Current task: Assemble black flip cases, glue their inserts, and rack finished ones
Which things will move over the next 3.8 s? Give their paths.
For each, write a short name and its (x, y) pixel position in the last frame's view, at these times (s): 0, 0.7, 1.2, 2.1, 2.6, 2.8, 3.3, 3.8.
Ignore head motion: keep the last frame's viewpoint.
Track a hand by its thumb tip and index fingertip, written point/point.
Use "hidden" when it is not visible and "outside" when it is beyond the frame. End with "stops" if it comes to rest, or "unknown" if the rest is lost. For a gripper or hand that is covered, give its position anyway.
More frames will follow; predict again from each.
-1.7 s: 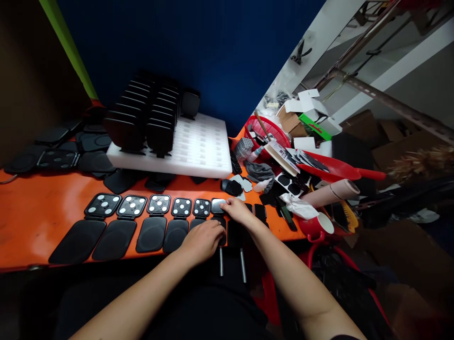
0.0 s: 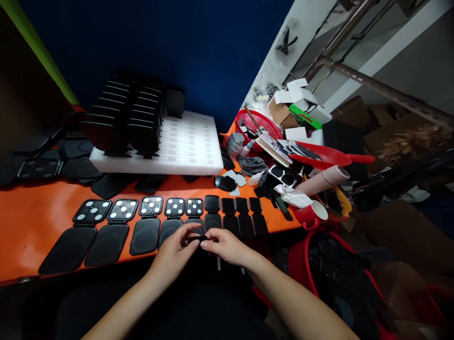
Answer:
black square insert pad: (199, 239) (192, 206) stops
left hand: (198, 239)/(201, 227) (200, 243)/(205, 229) (200, 248)/(206, 230) (200, 248)/(205, 230) unknown
right hand: (201, 246)/(205, 248) (197, 203)/(204, 208) (199, 202)/(205, 209) (196, 202)/(203, 208) (196, 202)/(201, 208) (195, 202)/(200, 207) (192, 200)/(202, 200) (192, 214)/(187, 212)

